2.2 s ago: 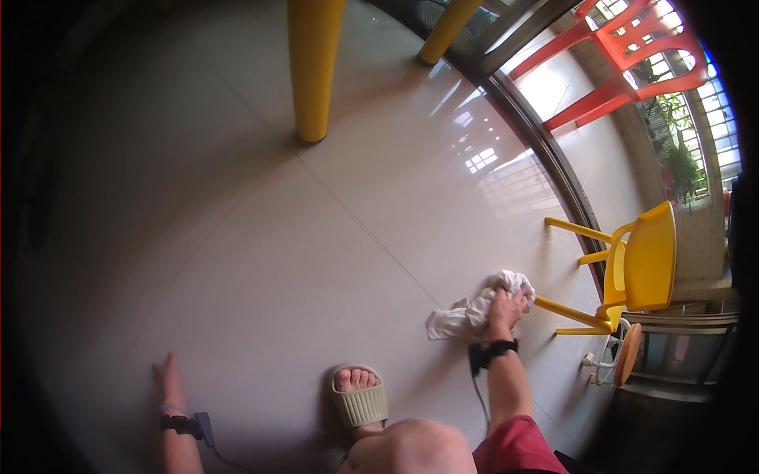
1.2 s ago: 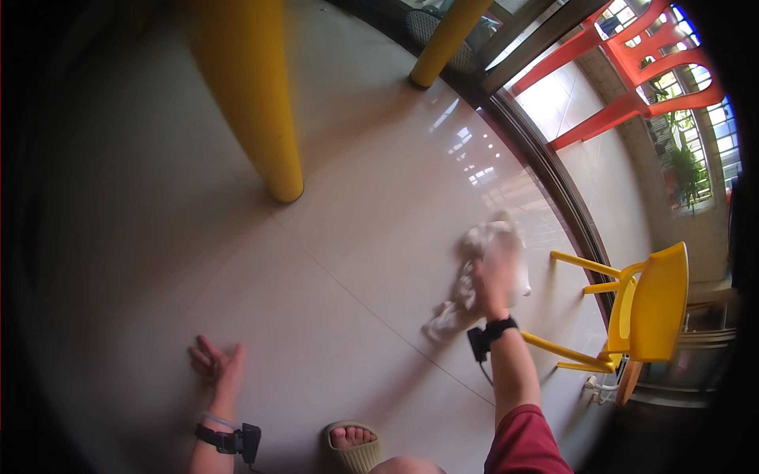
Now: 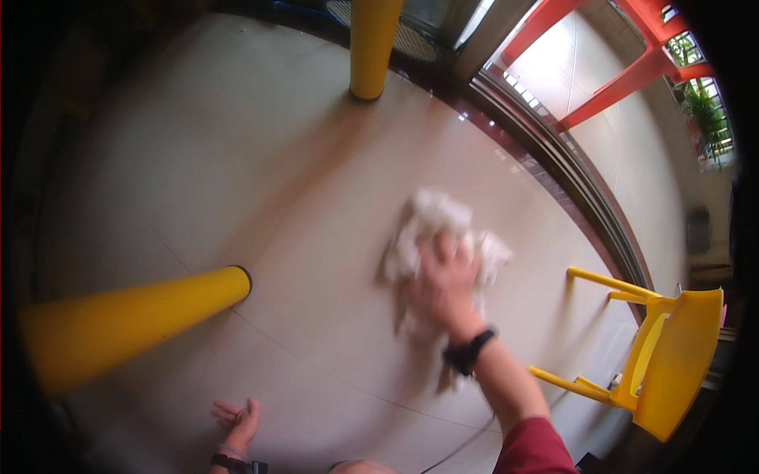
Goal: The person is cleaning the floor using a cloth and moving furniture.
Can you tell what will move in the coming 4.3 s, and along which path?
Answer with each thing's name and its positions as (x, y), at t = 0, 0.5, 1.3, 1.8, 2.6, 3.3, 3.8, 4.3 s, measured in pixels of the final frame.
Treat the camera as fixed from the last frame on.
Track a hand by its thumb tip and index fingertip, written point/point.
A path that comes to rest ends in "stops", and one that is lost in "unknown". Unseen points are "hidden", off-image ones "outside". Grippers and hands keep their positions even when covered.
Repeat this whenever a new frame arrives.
white cleaning cloth: (441, 249) (444, 251) (528, 259) (506, 337) (471, 212) (328, 372) (266, 344) (117, 397)
right hand: (417, 283)/(420, 248) (419, 278)/(425, 245) (510, 245)/(532, 233) (517, 344)/(534, 326) (433, 231)/(453, 198) (362, 393)/(366, 365) (260, 370)/(261, 333) (116, 402)/(112, 383)

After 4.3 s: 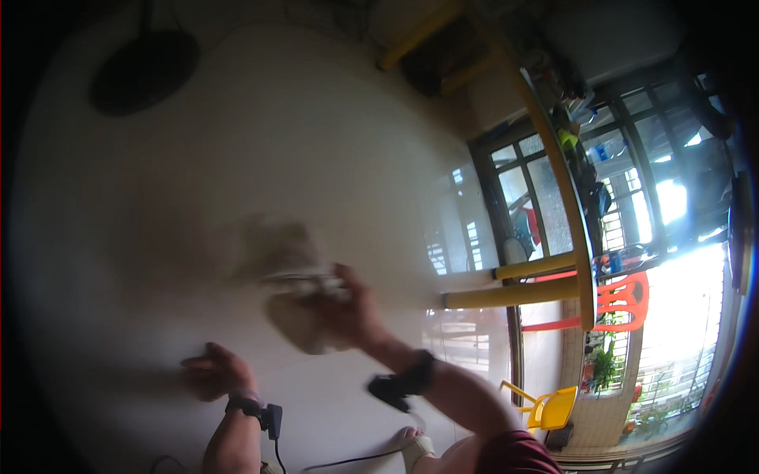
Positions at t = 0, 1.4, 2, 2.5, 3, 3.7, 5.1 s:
white cleaning cloth: (291, 282) (387, 176) (439, 212) (360, 157) (476, 247) (471, 177) (376, 156)
left hand: (204, 361)/(185, 357) (208, 291)/(186, 296) (270, 249)/(233, 247) (264, 240)/(239, 232) (300, 184)/(285, 161) (305, 186)/(291, 162) (306, 188)/(274, 175)
right hand: (319, 293)/(324, 269) (409, 196)/(402, 188) (426, 210)/(433, 205) (381, 164)/(379, 155) (476, 251)/(479, 243) (466, 185)/(469, 181) (363, 174)/(375, 165)

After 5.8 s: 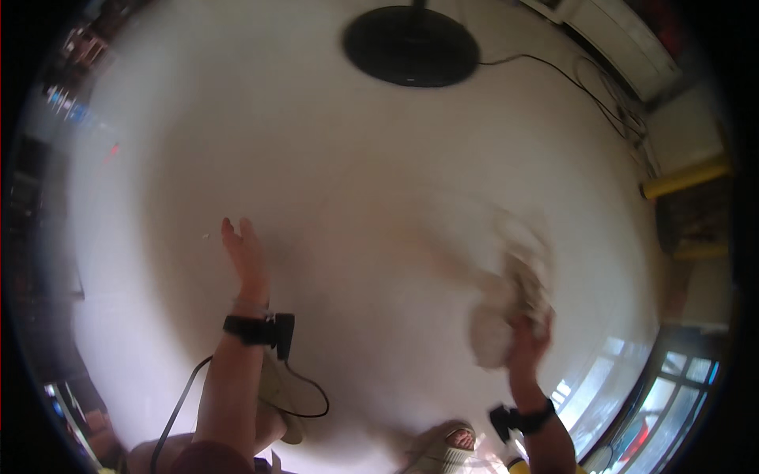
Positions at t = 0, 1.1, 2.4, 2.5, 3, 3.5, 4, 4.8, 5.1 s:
white cleaning cloth: (508, 296) (448, 322) (484, 191) (407, 158) (479, 149) (590, 277) (443, 137) (634, 249) (630, 187)
left hand: (241, 223)/(223, 221) (237, 244)/(218, 245) (347, 226)/(319, 199) (350, 231)/(322, 202) (353, 237)/(324, 206) (338, 240)/(310, 206) (328, 242)/(303, 210) (471, 159)/(442, 123) (483, 160)/(442, 126)
right hand: (512, 319)/(521, 307) (432, 347)/(457, 328) (450, 202)/(474, 193) (375, 176)/(392, 159) (481, 149)/(496, 135) (577, 260)/(589, 258) (413, 160)/(411, 147) (630, 235)/(637, 247) (621, 175)/(629, 181)

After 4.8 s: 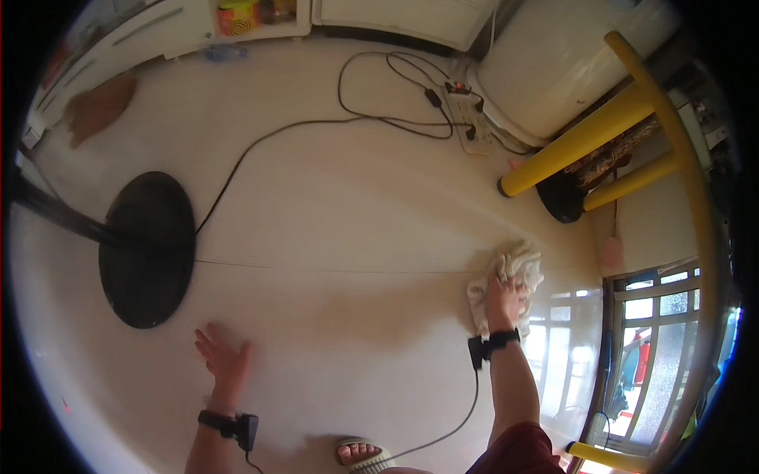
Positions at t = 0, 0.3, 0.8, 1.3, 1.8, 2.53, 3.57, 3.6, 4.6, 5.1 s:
white cleaning cloth: (506, 282) (470, 208) (323, 153) (245, 279) (160, 299) (177, 178) (120, 266) (120, 273) (150, 176) (207, 278)
left hand: (250, 347)/(208, 326) (266, 327)/(212, 321) (283, 327)/(225, 327) (292, 325)/(256, 313) (187, 367)/(167, 345) (144, 311)/(123, 302) (129, 317)/(115, 311) (127, 318)/(116, 312) (153, 312)/(124, 299) (140, 299)/(115, 290)
right hand: (493, 273)/(511, 272) (450, 204)/(468, 197) (291, 166)/(300, 145) (251, 320)/(238, 306) (177, 335)/(159, 315) (183, 193)/(188, 173) (123, 271)/(113, 256) (130, 288)/(116, 274) (159, 180)/(160, 163) (222, 322)/(214, 290)

